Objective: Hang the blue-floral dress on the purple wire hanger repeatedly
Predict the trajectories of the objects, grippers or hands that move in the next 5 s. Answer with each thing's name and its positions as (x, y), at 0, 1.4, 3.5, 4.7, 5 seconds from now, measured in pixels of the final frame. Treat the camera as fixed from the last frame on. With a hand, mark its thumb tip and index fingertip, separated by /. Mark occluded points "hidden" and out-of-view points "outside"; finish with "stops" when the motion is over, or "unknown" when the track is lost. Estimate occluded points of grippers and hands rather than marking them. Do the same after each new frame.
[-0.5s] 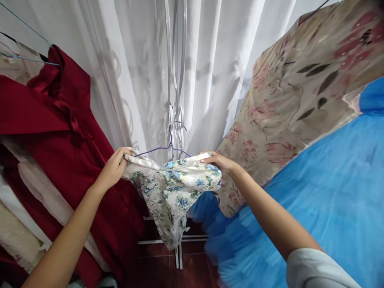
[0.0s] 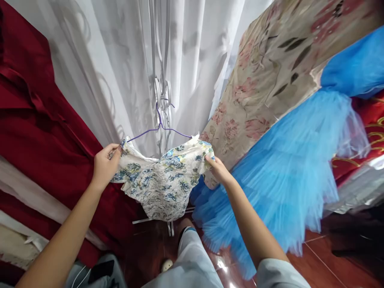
white dress with blue floral print: (165, 182) (147, 189) (153, 190) (166, 177) (164, 172)
left hand: (121, 151)/(122, 151) (113, 184)/(103, 178) (146, 203)/(147, 198) (177, 192)/(180, 192) (178, 198)/(179, 197)
right hand: (205, 157)/(199, 155) (195, 145)/(195, 148) (166, 184)/(170, 191) (175, 160)/(177, 171) (173, 135)/(173, 141)

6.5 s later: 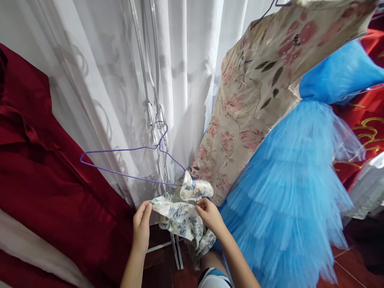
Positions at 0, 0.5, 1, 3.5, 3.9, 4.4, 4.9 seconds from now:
white dress with blue floral print: (183, 216) (194, 244) (178, 217) (161, 219) (158, 217) (160, 204) (164, 202)
left hand: (153, 206)/(156, 208) (179, 248)/(181, 234) (145, 219)/(148, 219) unknown
right hand: (195, 206)/(197, 206) (189, 211)/(187, 218) (191, 150)/(191, 155) (182, 226)/(179, 227) (171, 213)/(174, 221) (168, 208)/(171, 217) (165, 160)/(164, 166)

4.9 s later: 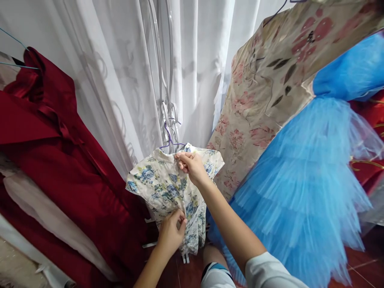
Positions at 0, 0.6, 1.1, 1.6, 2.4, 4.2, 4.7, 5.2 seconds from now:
white dress with blue floral print: (175, 192) (175, 189) (186, 209) (205, 227) (180, 191) (177, 229) (180, 205) (173, 200)
purple wire hanger: (171, 144) (171, 144) (171, 144) (171, 144) (171, 144) (184, 167) (186, 147) (176, 151)
left hand: (183, 218)/(185, 220) (136, 153)/(137, 153) (154, 189)/(156, 190) (197, 218)/(201, 214) (143, 196)/(140, 196) unknown
right hand: (177, 154)/(176, 160) (173, 171)/(179, 177) (178, 201)/(180, 200) (202, 204)/(202, 206) (194, 152)/(187, 149) (226, 181)/(223, 187) (228, 162)/(226, 165) (228, 172)/(230, 167)

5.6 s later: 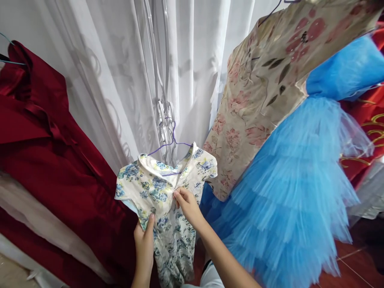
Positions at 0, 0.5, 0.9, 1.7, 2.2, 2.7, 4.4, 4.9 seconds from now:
white dress with blue floral print: (168, 208) (179, 196) (180, 186) (173, 183) (181, 232) (199, 216) (185, 213) (176, 205)
left hand: (152, 215)/(147, 209) (181, 209)/(181, 210) (190, 203)/(192, 203) (114, 163)/(118, 165) (179, 193)/(180, 192) (180, 213)/(180, 210) (164, 150)/(159, 156) unknown
right hand: (174, 193)/(175, 200) (180, 198)/(179, 206) (181, 154)/(179, 156) (177, 175)/(178, 183) (180, 203)/(180, 199) (216, 175)/(216, 177) (245, 198)/(229, 202) unknown

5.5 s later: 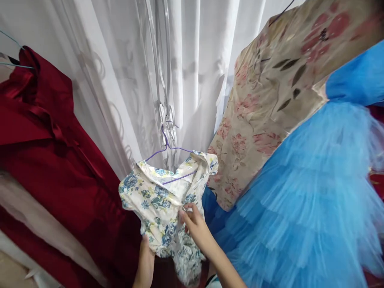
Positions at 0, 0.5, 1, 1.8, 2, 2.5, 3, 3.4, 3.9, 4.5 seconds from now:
white dress with blue floral print: (168, 208) (160, 212) (169, 202) (173, 208) (169, 203) (166, 193) (185, 216) (191, 239) (189, 206) (169, 190)
left hand: (155, 229)/(159, 222) (152, 235)/(142, 228) (176, 233)/(178, 237) (166, 169)/(170, 166) (167, 167)/(168, 167) (124, 156)/(126, 161) unknown
right hand: (182, 213)/(183, 213) (172, 221)/(178, 232) (171, 178)/(175, 191) (173, 170)/(177, 177) (171, 168)/(177, 175) (174, 176)/(181, 183) (188, 194)/(192, 199) (191, 217)/(192, 219) (206, 157)/(205, 157) (189, 159)/(181, 154)

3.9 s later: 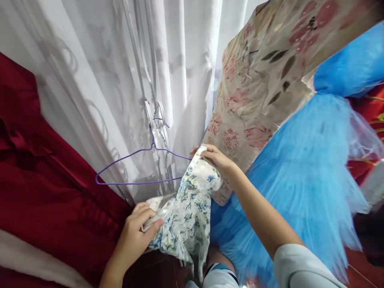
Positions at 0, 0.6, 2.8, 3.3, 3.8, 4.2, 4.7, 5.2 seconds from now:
white dress with blue floral print: (186, 212) (164, 196) (192, 232) (170, 219) (166, 229) (167, 225) (178, 211) (177, 201)
purple wire hanger: (152, 158) (152, 158) (192, 158) (169, 157) stops
left hand: (158, 220)/(154, 225) (107, 174)/(110, 172) (119, 221)/(147, 211) (142, 236)/(139, 228) unknown
right hand: (201, 156)/(199, 157) (183, 161)/(174, 156) (250, 182)/(236, 179) (237, 177)/(229, 172) (178, 209)/(178, 215) (174, 209)/(180, 217) (185, 223)/(191, 232) (182, 224)/(186, 231)

